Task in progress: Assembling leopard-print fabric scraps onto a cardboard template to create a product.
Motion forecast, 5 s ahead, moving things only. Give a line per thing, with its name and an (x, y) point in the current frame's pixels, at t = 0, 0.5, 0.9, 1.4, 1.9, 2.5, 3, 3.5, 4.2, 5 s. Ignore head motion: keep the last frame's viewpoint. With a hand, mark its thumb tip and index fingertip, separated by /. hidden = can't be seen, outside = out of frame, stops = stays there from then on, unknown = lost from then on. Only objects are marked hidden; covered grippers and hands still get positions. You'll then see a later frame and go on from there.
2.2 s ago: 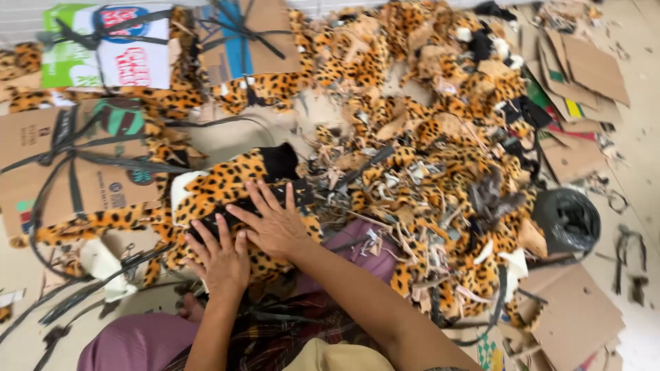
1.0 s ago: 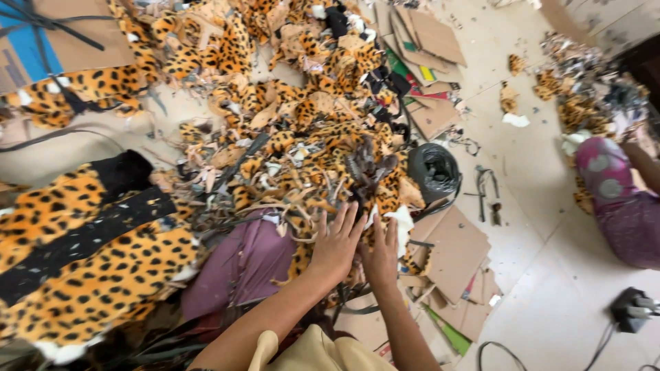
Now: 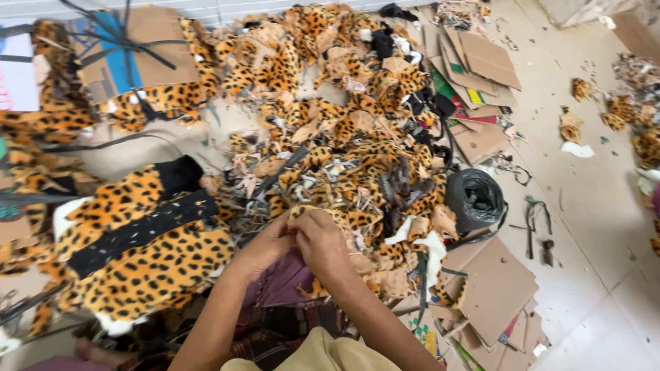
leopard-print fabric scrap: (299, 213) (282, 225) (288, 185) (193, 245) (153, 290) (97, 200) (87, 195) (108, 196) (101, 204) (101, 204)
left hand: (304, 238)/(308, 210) (262, 238)/(260, 217) (216, 242)/(216, 221) (179, 242)/(185, 216) (127, 285)/(137, 272) (74, 215)/(74, 203) (88, 217)/(60, 203) (123, 230)/(101, 218) (264, 224)/(252, 200) (268, 230)/(265, 214)
right hand: (298, 230)/(288, 226) (317, 227)/(310, 220) (296, 192)/(297, 192) (206, 231)/(206, 228) (185, 293)/(187, 283) (141, 169)/(122, 173) (117, 226)/(102, 199) (131, 234)/(114, 214) (288, 214)/(299, 200) (298, 227)/(294, 218)

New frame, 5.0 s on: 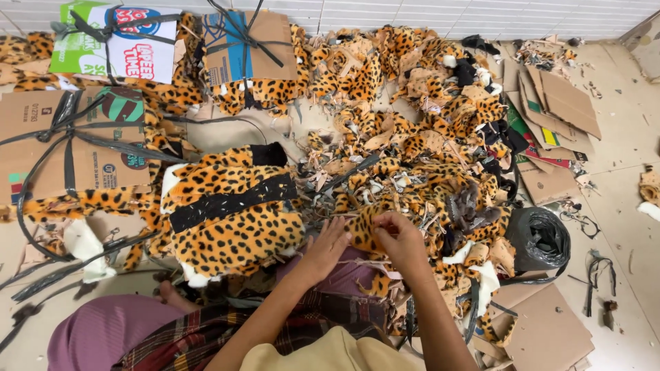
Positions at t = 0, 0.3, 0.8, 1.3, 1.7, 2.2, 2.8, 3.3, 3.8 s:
wide leopard-print fabric scrap: (365, 229) (339, 255) (280, 254) (179, 224) (166, 188) (177, 191) (187, 189) (178, 200) (178, 200)
left hand: (350, 231)/(342, 215) (323, 224)/(338, 221) (249, 234)/(281, 230) (139, 245)/(174, 226) (172, 213)/(152, 202) (196, 208)/(176, 198) (216, 208)/(198, 195) (249, 201)/(228, 178) (381, 246)/(376, 222)
right hand: (375, 234)/(373, 224) (356, 226)/(355, 213) (284, 233)/(273, 212) (185, 196)/(163, 176) (177, 163)/(164, 141) (206, 208)/(186, 182) (214, 204)/(200, 182) (239, 194)/(231, 173) (388, 253)/(386, 241)

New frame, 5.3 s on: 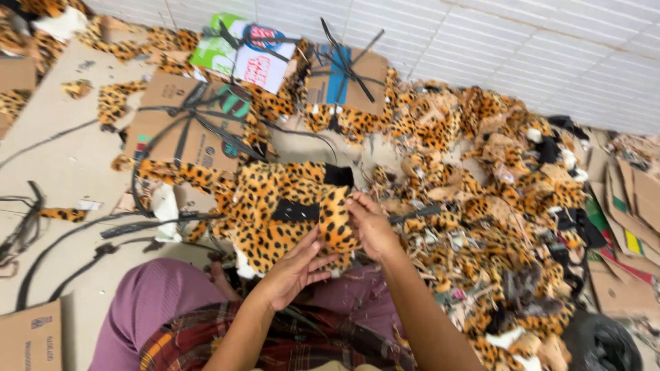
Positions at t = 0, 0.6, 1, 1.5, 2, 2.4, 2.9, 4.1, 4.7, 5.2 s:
small leopard-print fabric scrap: (336, 218) (335, 186) (335, 187) (337, 190) (327, 188) (327, 188) (327, 188) (327, 188) (327, 188) hidden
white fabric scrap: outside outside outside outside outside outside outside (333, 230) (339, 206) (331, 213)
left hand: (314, 241)/(318, 230) (314, 225)/(304, 206) (321, 228)/(310, 205) (320, 229)/(309, 208) (447, 316)/(447, 278) (488, 365)/(486, 330) (468, 332)/(468, 303) (325, 272)/(320, 250) (319, 272)/(300, 240) (311, 285)/(295, 251)
right hand: (348, 203)/(345, 200) (345, 178)/(349, 155) (306, 224)/(310, 195) (305, 229)/(308, 197) (422, 297)/(439, 266) (487, 357)/(498, 338) (480, 322)/(481, 311) (347, 191)/(340, 186) (304, 233)/(300, 207) (298, 241)/(295, 216)

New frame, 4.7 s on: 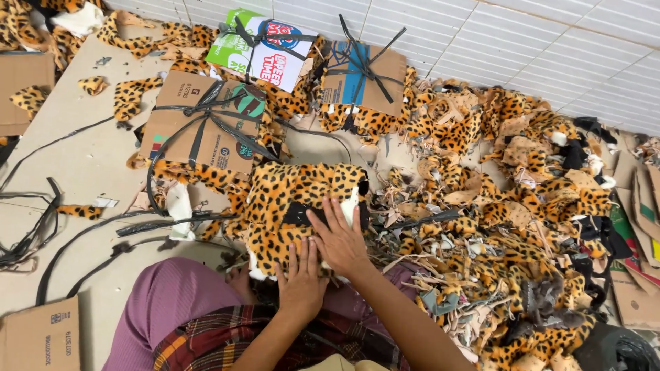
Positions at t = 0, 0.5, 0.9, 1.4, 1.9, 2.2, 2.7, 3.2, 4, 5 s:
white fabric scrap: (350, 209) (341, 216) (352, 233) stops
short leopard-print fabric scrap: hidden hidden hidden hidden hidden hidden (412, 312) (317, 286) (265, 256) (278, 248)
left hand: (328, 276)/(310, 243) (320, 288)/(304, 254) (403, 312)/(397, 267) outside/(486, 347) (492, 353)/(491, 336) (500, 344)/(493, 334) (407, 304)/(408, 292) (296, 292)/(296, 276) (271, 272)/(247, 246) (317, 267)/(302, 236)
right hand: (314, 237)/(311, 210) (308, 244)/(305, 220) (400, 266)/(414, 240) (495, 363)/(518, 357) (499, 365)/(509, 363) (494, 354)/(497, 348) (436, 279)/(413, 257) (327, 280)/(331, 281) (271, 240)/(264, 215) (309, 237)/(299, 219)

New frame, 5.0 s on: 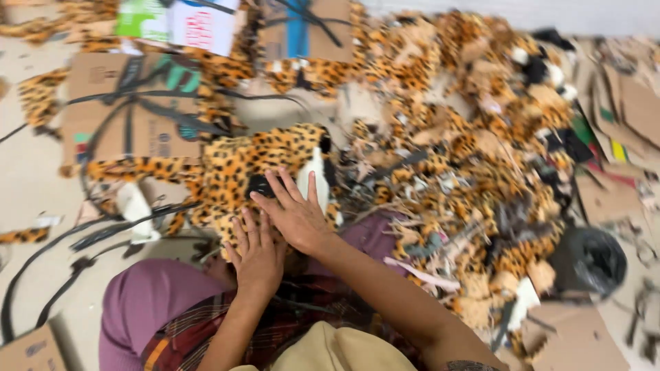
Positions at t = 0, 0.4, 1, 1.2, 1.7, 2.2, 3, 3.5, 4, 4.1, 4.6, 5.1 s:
short leopard-print fabric scrap: (242, 229) (246, 247) stops
oblong leopard-print fabric scrap: hidden hidden hidden (482, 282) (410, 290) (376, 242) (294, 225) (289, 216) (296, 216) (292, 215) (297, 211) (303, 218)
left hand: (283, 241)/(263, 213) (423, 301)/(425, 263) (452, 323)/(462, 292) (467, 297)/(464, 269) (404, 266)/(404, 249) (378, 270)/(380, 240) (288, 262)/(283, 237) (284, 249)/(268, 219) (305, 235)/(289, 210) (303, 235)/(283, 209) (306, 230)/(289, 205) (404, 295)/(407, 260)
right hand: (268, 213)/(254, 196) (435, 269)/(435, 247) (472, 305)/(471, 300) (493, 289)/(494, 289) (432, 277)/(422, 279) (388, 230)/(388, 235) (302, 186)/(298, 169) (286, 194)/(285, 165) (288, 204)/(283, 180) (286, 205)/(279, 178) (285, 199)/(280, 176) (412, 251)/(418, 226)

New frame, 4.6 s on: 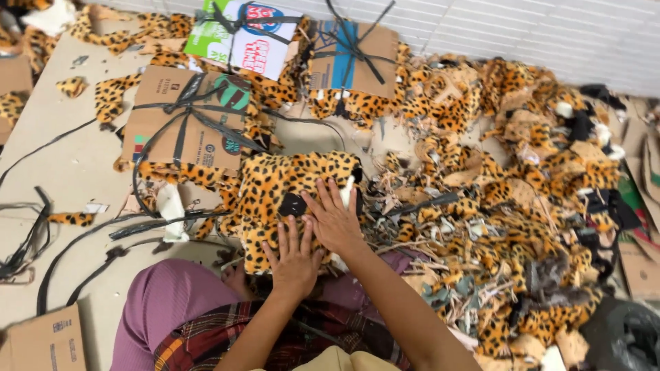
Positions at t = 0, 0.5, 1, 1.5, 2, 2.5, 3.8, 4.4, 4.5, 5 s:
long leopard-print fabric scrap: hidden hidden hidden (512, 362) (422, 337) (423, 281) (289, 222) (296, 217) (294, 217) (301, 211)
thin pink fabric strip: hidden hidden hidden hidden hidden hidden (316, 269) (316, 269) (316, 269) (324, 283)
left hand: (321, 249)/(308, 222) (414, 330)/(420, 294) outside/(471, 348) (476, 352)/(484, 341) (418, 312)/(419, 307) (394, 304)/(395, 283) (280, 260)/(258, 233) (307, 250)/(291, 225) (306, 249)/(289, 225) (308, 259)/(288, 226)
right hand: (305, 216)/(303, 192) (427, 285)/(436, 262) (479, 364)/(479, 360) (509, 366)/(515, 362) (439, 329)/(440, 313) (437, 268)/(455, 255) (293, 192)/(292, 166) (292, 217)/(293, 192) (292, 216)/(294, 192) (312, 239)/(318, 234)

